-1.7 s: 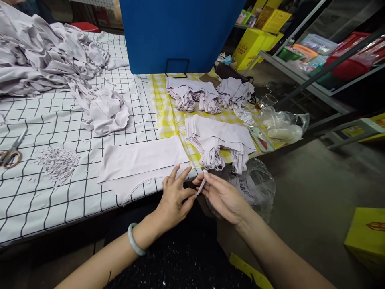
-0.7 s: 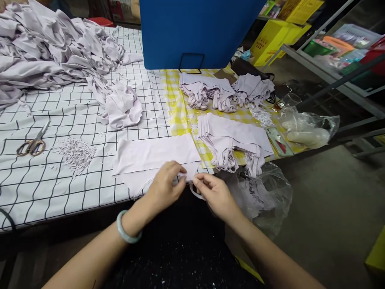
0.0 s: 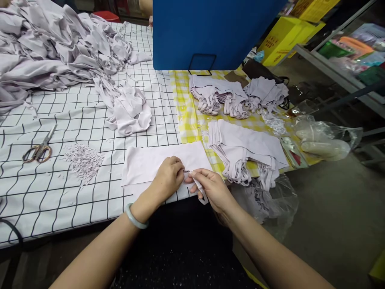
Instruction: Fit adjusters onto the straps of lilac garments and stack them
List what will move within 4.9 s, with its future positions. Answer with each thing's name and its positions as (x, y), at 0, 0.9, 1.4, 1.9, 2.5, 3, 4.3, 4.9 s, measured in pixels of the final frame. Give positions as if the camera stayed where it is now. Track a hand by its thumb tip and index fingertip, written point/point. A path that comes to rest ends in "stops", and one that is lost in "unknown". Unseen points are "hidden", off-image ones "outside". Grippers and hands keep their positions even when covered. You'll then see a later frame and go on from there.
lilac strapped garment: (164, 165) (163, 163) (162, 164) (163, 164) (168, 167) (170, 178) (158, 186) (140, 196)
left hand: (180, 170)/(185, 172) (180, 168)/(183, 173) (181, 168)/(183, 172) (180, 168)/(185, 172) (189, 166)/(193, 154) (128, 209)/(142, 206) (147, 215)/(150, 206) (137, 216)/(141, 208)
right hand: (189, 172)/(190, 177) (187, 169)/(188, 172) (188, 170)/(187, 172) (185, 171)/(185, 177) (208, 212)/(209, 200) (134, 232)/(134, 224) outside (130, 194)/(132, 189)

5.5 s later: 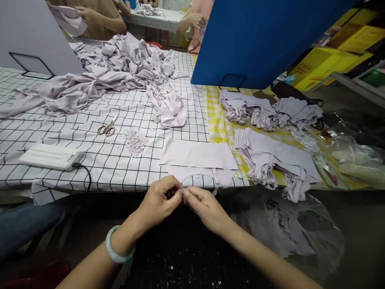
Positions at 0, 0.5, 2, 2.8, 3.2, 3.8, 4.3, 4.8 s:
lilac strapped garment: (197, 158) (200, 153) (198, 152) (198, 155) (198, 156) (202, 155) (334, 177) (283, 147)
left hand: (180, 187)/(181, 192) (179, 162)/(184, 163) (180, 158)/(182, 160) (175, 170)/(181, 154) (165, 137)/(163, 135) (167, 143)/(166, 142) (273, 144)/(258, 142) (264, 128)/(255, 124)
right hand: (184, 189)/(190, 202) (187, 165)/(185, 169) (187, 160)/(187, 164) (194, 190)/(192, 200) (233, 152)/(234, 153) (230, 145)/(231, 144) outside (326, 143)/(315, 149)

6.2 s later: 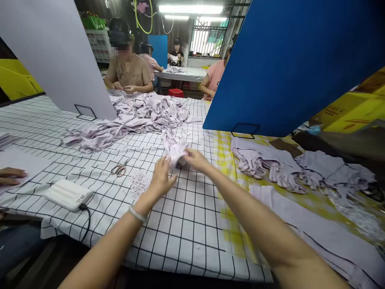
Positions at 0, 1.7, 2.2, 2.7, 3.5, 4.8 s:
lilac strapped garment: (176, 153) (205, 205) (183, 250) outside (198, 226) (178, 217)
right hand: (182, 153)/(180, 155) (233, 245)/(231, 237) (187, 196)/(187, 187) (149, 183)/(158, 171) (237, 227)/(239, 219) (213, 223)/(210, 211)

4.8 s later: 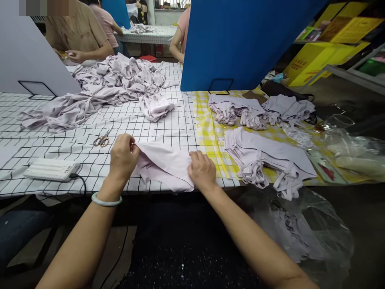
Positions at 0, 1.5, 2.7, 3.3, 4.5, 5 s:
lilac strapped garment: (165, 165) (184, 173) (186, 159) (185, 157) (189, 155) (191, 154)
left hand: (133, 145)/(134, 145) (153, 165)/(153, 162) (156, 146)/(160, 137) (210, 184)/(219, 179) (224, 190)/(224, 192) (222, 192)/(221, 196)
right hand: (195, 162)/(192, 155) (212, 158)/(213, 156) (224, 157)/(223, 158) (235, 210)/(228, 201) (236, 240)/(224, 238) (252, 223)/(241, 214)

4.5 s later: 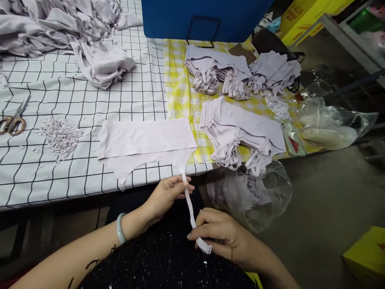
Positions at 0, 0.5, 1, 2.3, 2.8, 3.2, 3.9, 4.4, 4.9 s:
lilac strapped garment: (147, 144) (149, 143) (146, 144) (144, 141) (142, 139) (142, 139) (144, 142) (151, 148) (141, 152)
left hand: (192, 182)/(193, 181) (191, 181)/(190, 184) (194, 181)/(193, 182) (162, 147)/(167, 149) (162, 144)/(164, 148) (162, 144)/(164, 147) (170, 144)/(177, 135) (127, 143)/(135, 137) (118, 191)/(126, 177)
right hand: (197, 245)/(185, 242) (216, 228)/(204, 222) (196, 162)/(192, 170) (171, 151)/(173, 159) (171, 145)/(172, 150) (172, 144)/(173, 149) (180, 169)/(184, 158) (161, 199)/(160, 193) (129, 225)/(131, 230)

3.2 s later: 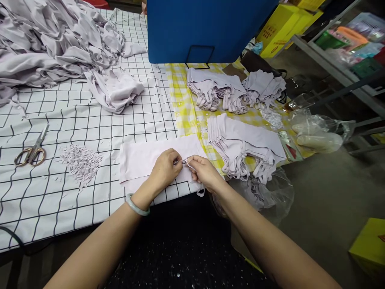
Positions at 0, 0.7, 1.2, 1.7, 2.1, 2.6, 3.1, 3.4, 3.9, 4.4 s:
lilac strapped garment: (160, 159) (163, 162) (171, 168) (164, 173) (153, 183) (146, 183) (154, 174) (160, 165) (158, 161) (157, 162)
left hand: (178, 162)/(181, 165) (186, 161)/(190, 152) (150, 166)/(156, 159) (142, 213)/(149, 198) (146, 209)/(153, 200) (116, 206)/(119, 197) (140, 199)/(147, 198) (146, 174)/(151, 176) (144, 170)/(148, 174) (144, 170)/(148, 174)
right hand: (188, 162)/(190, 166) (202, 187)/(202, 175) (184, 217)/(182, 210) (158, 249)/(159, 253) (152, 245)/(136, 246) (116, 209)/(120, 209) (145, 204)/(154, 214) (153, 181)/(156, 190) (151, 172)/(151, 178) (148, 173)/(149, 180)

